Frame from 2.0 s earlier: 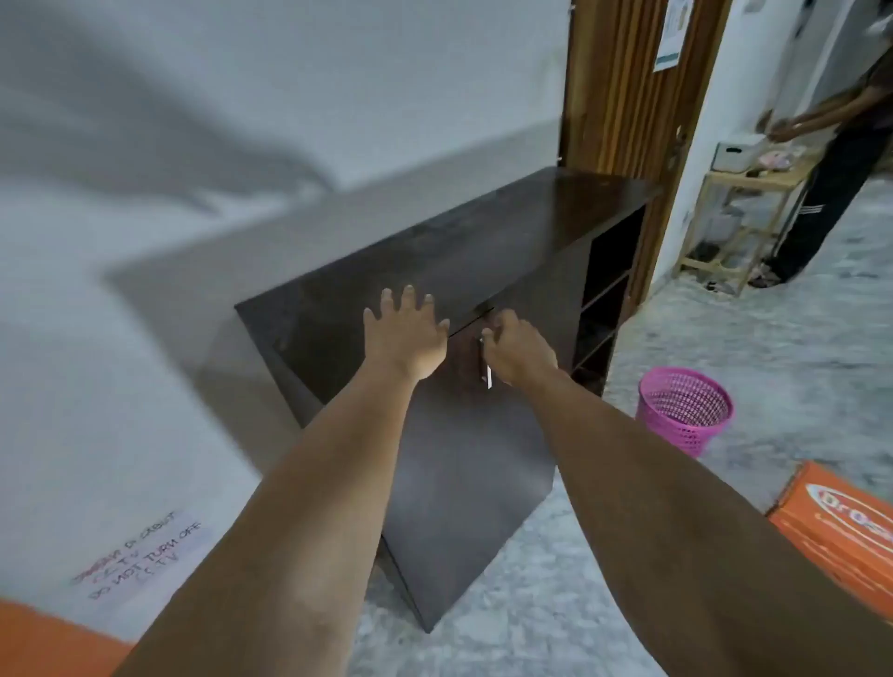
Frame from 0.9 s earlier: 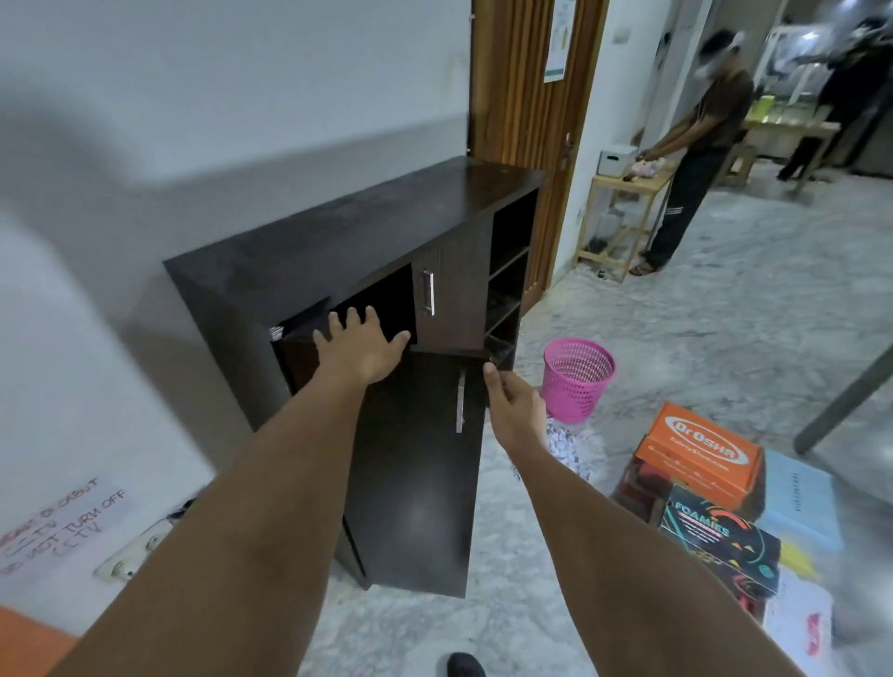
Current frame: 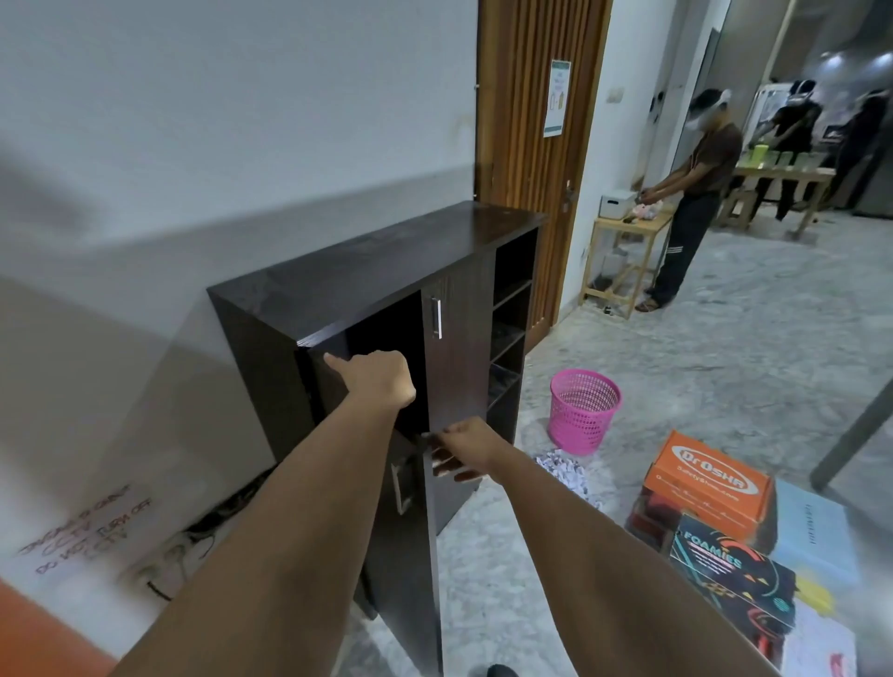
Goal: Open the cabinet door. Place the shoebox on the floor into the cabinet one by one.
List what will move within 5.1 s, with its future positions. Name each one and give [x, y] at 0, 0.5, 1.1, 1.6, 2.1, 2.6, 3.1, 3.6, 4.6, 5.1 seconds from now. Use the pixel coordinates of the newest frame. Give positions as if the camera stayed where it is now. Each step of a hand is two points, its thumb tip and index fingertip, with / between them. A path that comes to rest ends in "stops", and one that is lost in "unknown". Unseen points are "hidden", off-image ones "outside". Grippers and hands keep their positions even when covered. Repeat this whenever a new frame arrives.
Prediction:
dark right-hinged cabinet door: [459, 363] [462, 357] [479, 370] [535, 361] [540, 357] [509, 450] stops
black Foamies shoebox: [733, 572] [733, 572] [733, 572] [733, 572] [733, 572] [733, 572] [733, 572] [724, 566] [541, 548] [403, 528]
left hand: [388, 394]/[394, 398] [421, 284]/[410, 266] [414, 280]/[405, 269] [429, 282]/[425, 263] [443, 278]/[432, 261] [589, 334]/[583, 331] [695, 413]/[684, 410] [704, 528]/[696, 522] [503, 553]/[500, 558] [386, 566]/[373, 581]
right hand: [428, 433]/[430, 455] [441, 318]/[449, 314] [457, 315]/[476, 325] [568, 306]/[589, 300] [559, 295]/[605, 295] [660, 369]/[684, 365] [788, 469]/[802, 473] [776, 575]/[790, 597] [579, 548]/[587, 542] [430, 521]/[434, 513]

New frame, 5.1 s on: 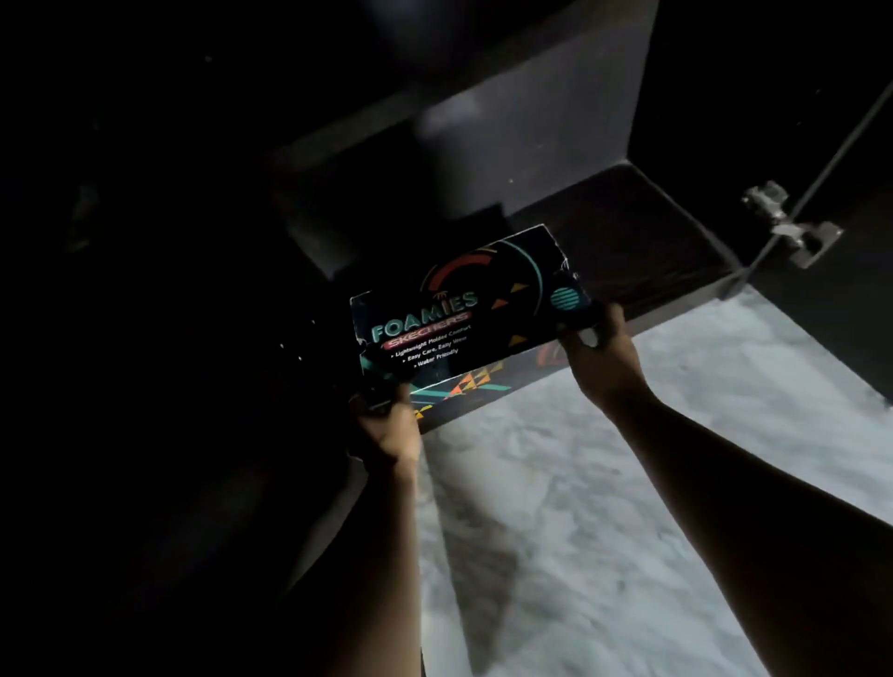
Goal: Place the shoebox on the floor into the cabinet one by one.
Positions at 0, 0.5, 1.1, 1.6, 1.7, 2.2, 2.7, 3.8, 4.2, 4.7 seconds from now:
black Foamies shoebox: [467, 318] [437, 288] hidden hidden hidden [534, 318] stops
tan shoebox with diamond logo: outside outside outside hidden hidden outside [590, 275] hidden hidden hidden
left hand: [402, 388]/[377, 400] [417, 330]/[422, 349] outside outside outside outside [457, 314]/[428, 319] [804, 478]/[763, 486] outside outside
right hand: [554, 328]/[578, 311] [527, 277]/[577, 272] outside unknown

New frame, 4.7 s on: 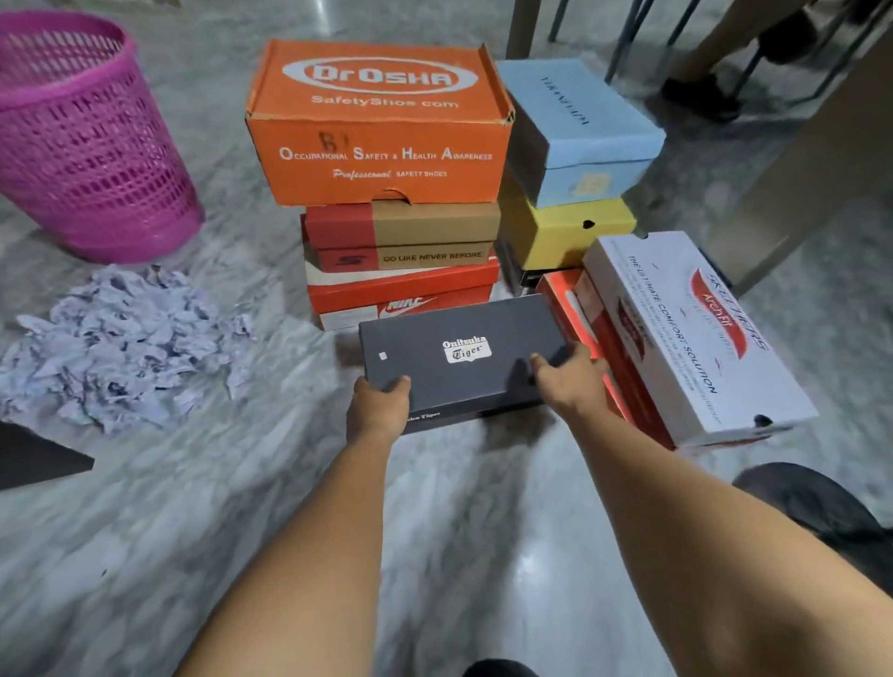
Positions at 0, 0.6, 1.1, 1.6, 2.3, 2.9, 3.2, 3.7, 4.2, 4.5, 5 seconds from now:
dark Onitsuka Tiger shoebox: [467, 357] [183, 563] hidden hidden hidden hidden hidden hidden hidden hidden hidden
white Skechers Arch Fit shoebox: [695, 335] [695, 335] [695, 335] [695, 335] [695, 335] [695, 335] [695, 335] [700, 329] [552, 371] [245, 512] outside
left hand: [402, 375]/[383, 380] outside unknown
right hand: [533, 357]/[568, 355] [276, 538]/[318, 502] unknown

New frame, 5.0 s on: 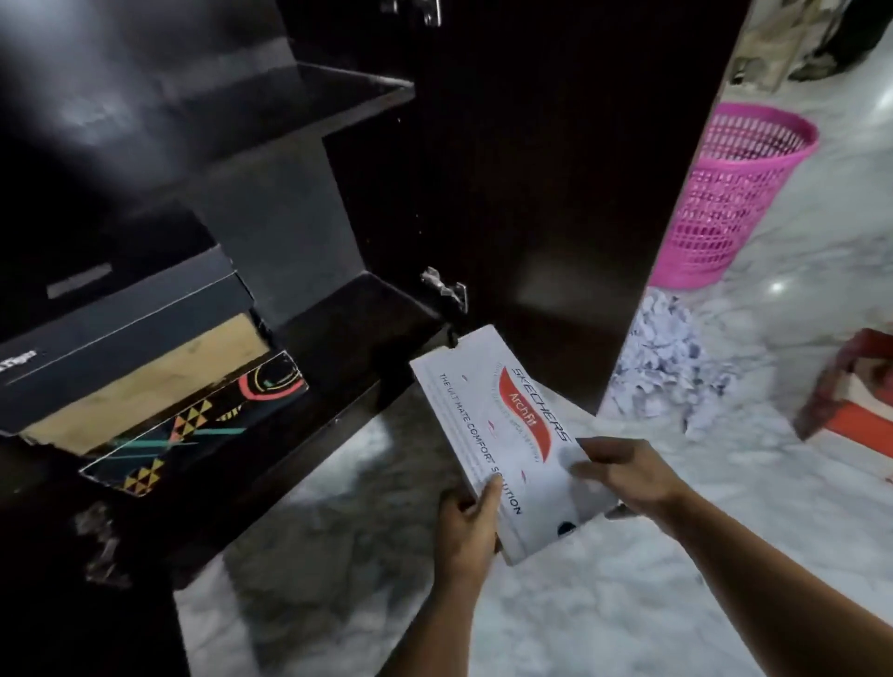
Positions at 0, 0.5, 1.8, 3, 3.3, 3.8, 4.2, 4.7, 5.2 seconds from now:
white Skechers Arch Fit shoebox: [509, 436] [377, 324] hidden hidden hidden [394, 349] stops
red GoWalk 4 shoebox: outside outside outside outside outside [505, 467] [358, 261] [335, 250] [356, 276]
left hand: [503, 478]/[486, 497] [395, 367]/[355, 357] [701, 492]/[691, 496] outside outside [485, 488]/[479, 536] [358, 306]/[329, 314] [320, 280]/[297, 289] [519, 472]/[503, 500]
right hand: [571, 469]/[563, 454] [415, 366]/[419, 334] [789, 495]/[777, 504] outside outside [575, 532]/[578, 471] [397, 295]/[428, 273] [369, 270]/[396, 243] [534, 368]/[547, 379]

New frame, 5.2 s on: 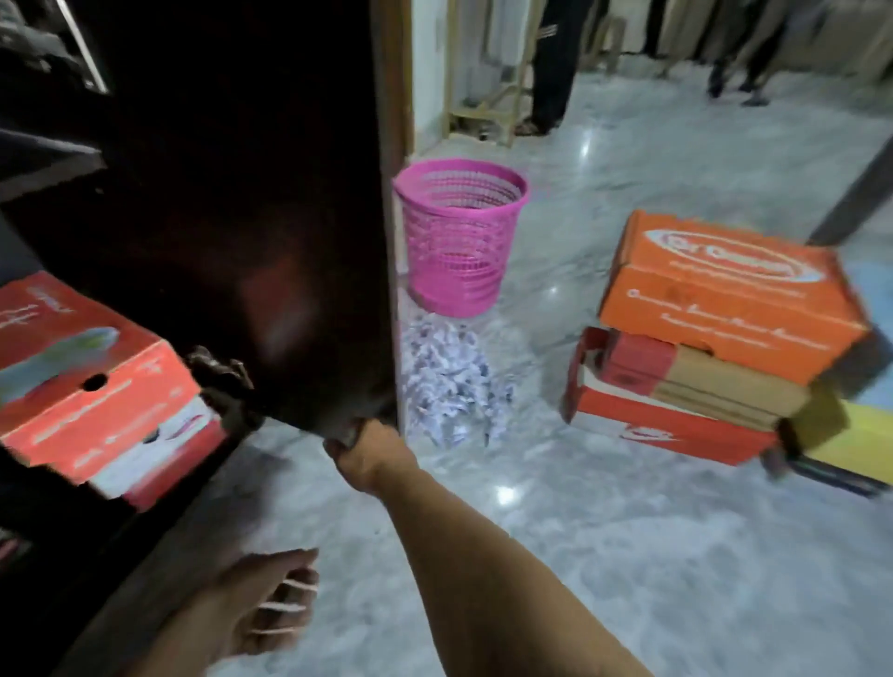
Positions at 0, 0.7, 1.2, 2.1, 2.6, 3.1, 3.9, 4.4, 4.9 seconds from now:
orange Dr Osha shoebox: [728, 290] [762, 272] [712, 283] [736, 357] [632, 554] outside outside outside outside
left hand: [328, 556]/[318, 594] [728, 289]/[684, 283] [662, 255]/[609, 244] [657, 311]/[628, 309] unknown
right hand: [325, 437]/[348, 440] outside [836, 308]/[835, 312] outside unknown

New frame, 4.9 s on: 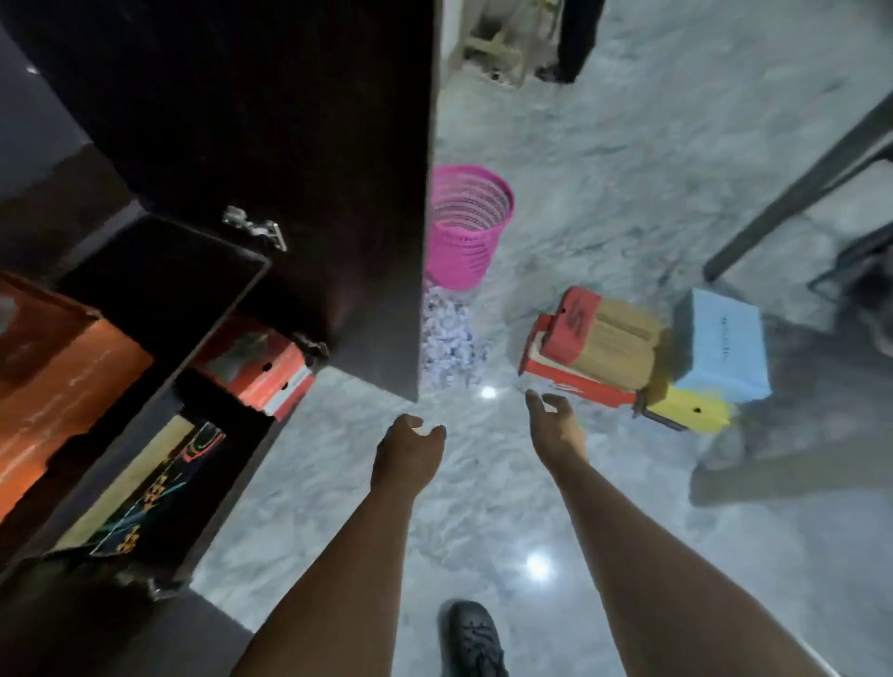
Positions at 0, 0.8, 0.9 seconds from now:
left hand: [441, 425]/[422, 422] [590, 347]/[572, 341] [588, 339]/[568, 334]
right hand: [534, 391]/[543, 398] [658, 359]/[658, 372] [652, 359]/[655, 367]

